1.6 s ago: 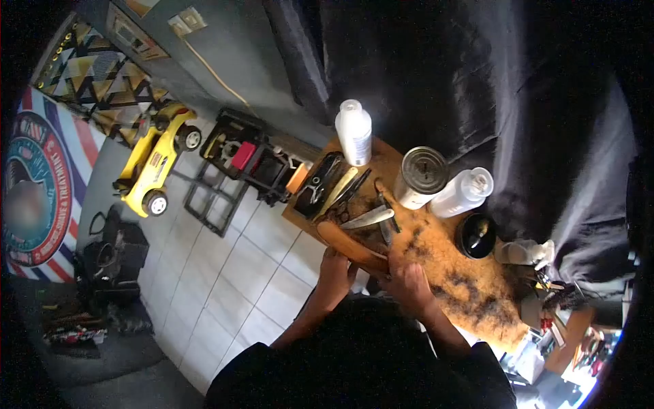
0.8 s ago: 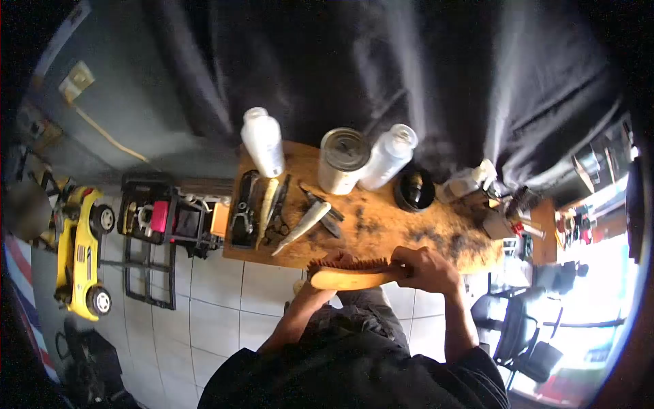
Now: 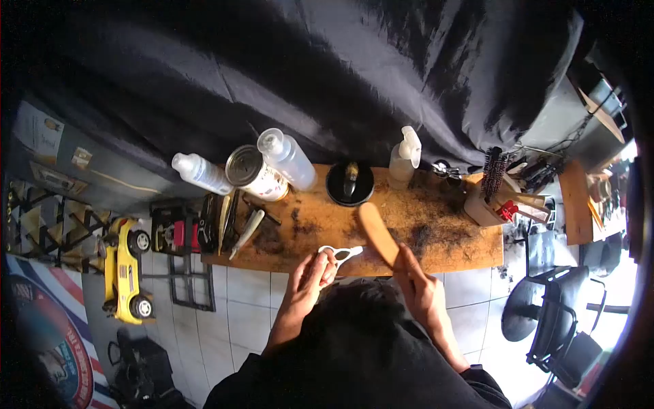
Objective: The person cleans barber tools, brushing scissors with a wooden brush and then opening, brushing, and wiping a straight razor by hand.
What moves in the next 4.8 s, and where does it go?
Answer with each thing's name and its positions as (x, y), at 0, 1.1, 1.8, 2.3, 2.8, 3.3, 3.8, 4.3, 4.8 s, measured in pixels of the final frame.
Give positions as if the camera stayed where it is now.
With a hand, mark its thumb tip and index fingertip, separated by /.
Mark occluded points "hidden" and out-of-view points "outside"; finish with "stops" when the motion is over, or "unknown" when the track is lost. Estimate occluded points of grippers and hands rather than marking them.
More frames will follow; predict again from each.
wooden bristle brush: (384, 242) (370, 215) (367, 227) (360, 228) (387, 214) (413, 212) (404, 228) (385, 225) (330, 284)
silver barber scissors: (345, 254) (308, 231) (322, 229) (318, 230) (315, 233) (323, 248) (326, 254) (329, 242) (342, 244)
left hand: (322, 255)/(334, 263) (264, 237)/(277, 260) (288, 232)/(297, 251) (297, 234)/(305, 252) (275, 229)/(282, 250) (278, 229)/(285, 255) (283, 231)/(300, 241) (330, 251)/(336, 239) (332, 248)/(349, 251)
right hand: (398, 276)/(405, 247) (378, 242)/(385, 228) (364, 261)/(377, 237) (361, 260)/(372, 235) (379, 246)/(394, 222) (390, 247)/(398, 225) (375, 263)/(379, 253) (358, 261)/(365, 246) (345, 299)/(348, 269)

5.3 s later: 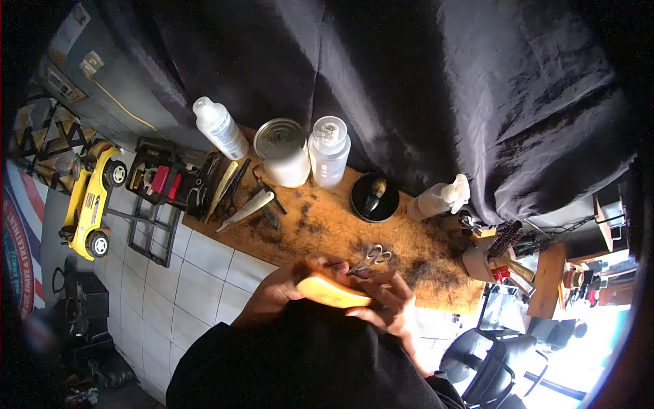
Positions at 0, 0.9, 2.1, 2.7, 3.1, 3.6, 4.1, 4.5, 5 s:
wooden bristle brush: (342, 294) (348, 288) (341, 286) (384, 246) (352, 275) (353, 259) (366, 265) (393, 243) (387, 240)
silver barber scissors: (361, 266) (352, 251) (348, 253) (342, 277) (327, 228) (367, 254) (381, 253) (332, 238) (326, 237)
left hand: (337, 278)/(349, 273) (342, 254)/(350, 261) (335, 259)/(346, 250) (338, 274)/(351, 261) (324, 239)/(325, 228) (337, 256)/(335, 250) (353, 266)/(351, 251) (337, 249)/(333, 240) (324, 248)/(320, 239)
right hand: (356, 309)/(369, 277) (359, 309)/(370, 277) (360, 311)/(369, 280) (385, 284)/(403, 257) (362, 300)/(376, 271) (361, 289)/(372, 266) (362, 298)/(377, 267) (386, 273)/(398, 264) (385, 270)/(398, 257)

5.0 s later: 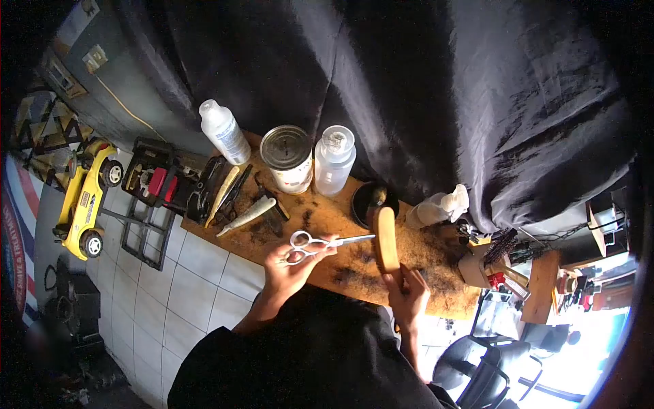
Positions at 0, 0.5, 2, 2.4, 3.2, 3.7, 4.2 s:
wooden bristle brush: (387, 247) (374, 259) (223, 295) (335, 281) (372, 310) (376, 307) (376, 283)
silver barber scissors: (331, 243) (330, 242) (286, 270) (290, 288) (365, 266) (359, 258) (358, 256)
left hand: (329, 254)/(325, 245) (331, 251)/(328, 242) (269, 273)/(289, 267) (288, 273)/(308, 278) (344, 281)/(353, 268) (337, 241)/(372, 246) (319, 236)/(365, 246)
right hand: (386, 276)/(398, 264) (370, 289)/(383, 270) (281, 318)/(297, 291) (346, 304)/(368, 289) (368, 318)/(388, 297) (366, 318)/(377, 291) (366, 305)/(379, 276)

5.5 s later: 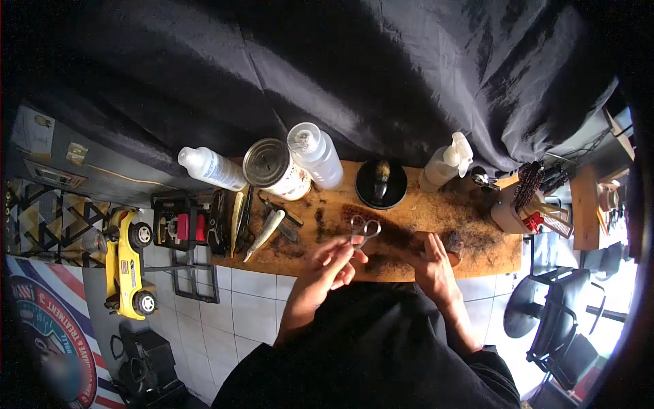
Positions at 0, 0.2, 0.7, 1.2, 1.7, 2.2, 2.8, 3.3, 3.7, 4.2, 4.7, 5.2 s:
silver barber scissors: (359, 239) (364, 241) (376, 268) (390, 247) (385, 247) (371, 272) (358, 276) (371, 270) (372, 271) (367, 274) (372, 274) (374, 269)
left hand: (347, 247)/(358, 239) (357, 249)/(368, 240) (370, 273)/(382, 263) (289, 219)/(348, 207) (305, 217)/(360, 213) (301, 212)/(370, 207) (326, 210)/(394, 218) (332, 215)/(387, 221) (356, 250)/(375, 233) (344, 245)/(355, 235) (342, 235)/(355, 232) (335, 225)/(356, 221)
right hand: (420, 258)/(401, 247) (417, 259)/(407, 249) (402, 269)/(389, 249) (400, 264)/(409, 230) (395, 264)/(400, 246) (373, 316)/(362, 283) (377, 326)/(359, 312) (369, 318)/(371, 308) (381, 313)/(361, 305) (369, 319)/(356, 308) (375, 317)/(355, 303) (366, 315)/(369, 305)

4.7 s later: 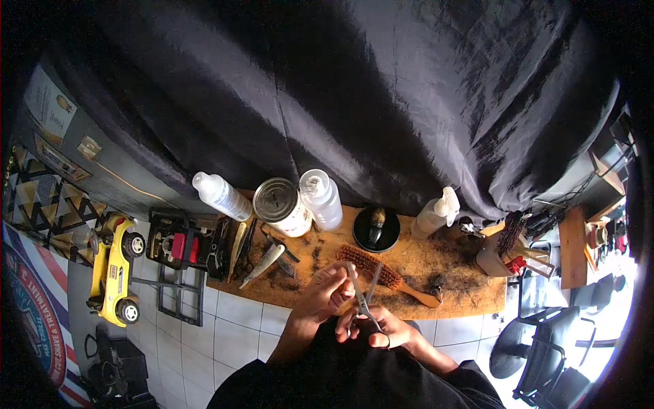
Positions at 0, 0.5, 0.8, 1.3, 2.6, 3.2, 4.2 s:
left hand: (338, 271)/(350, 270) (332, 263)/(352, 261) (336, 278)/(355, 267) (335, 282)/(347, 275) (336, 278)/(346, 274) (327, 263)/(348, 252) (336, 274)/(349, 257)
right hand: (364, 344)/(346, 332) (355, 343)/(358, 335) (358, 347)/(344, 336) (354, 352)/(339, 338) (353, 351)/(345, 340) (357, 345)/(356, 340) (358, 349)/(346, 339)

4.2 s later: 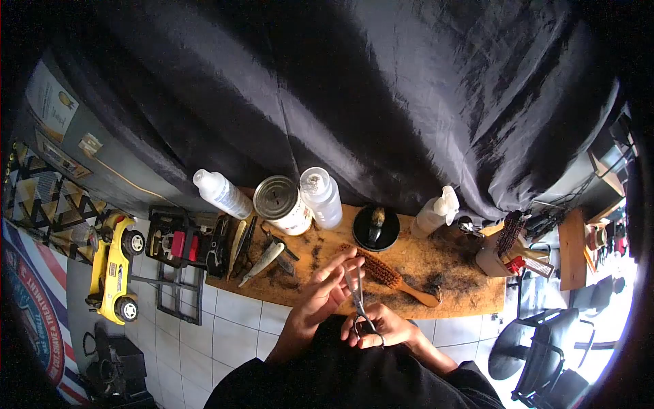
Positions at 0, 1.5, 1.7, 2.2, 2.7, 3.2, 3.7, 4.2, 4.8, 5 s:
silver barber scissors: (360, 308) (356, 323) (356, 323) (354, 316) (355, 319) (353, 321) (354, 322) (357, 313) (363, 293) (370, 298)
left hand: (335, 271)/(348, 255) (356, 299)/(365, 299) (352, 289)/(366, 289) (346, 277)/(362, 272) (340, 286)/(353, 289) (335, 272)/(351, 288) (340, 271)/(356, 285) (340, 266)/(357, 269) (361, 296)/(371, 282) (376, 305)/(381, 291)
right hand: (357, 347)/(345, 337) (387, 357)/(340, 350) (382, 356)/(371, 352) (359, 357)/(353, 344) (372, 353)/(349, 348) (371, 355)/(344, 349) (370, 357)/(345, 350) (355, 349)/(356, 341) (351, 315)/(361, 303) (360, 316)/(370, 303)

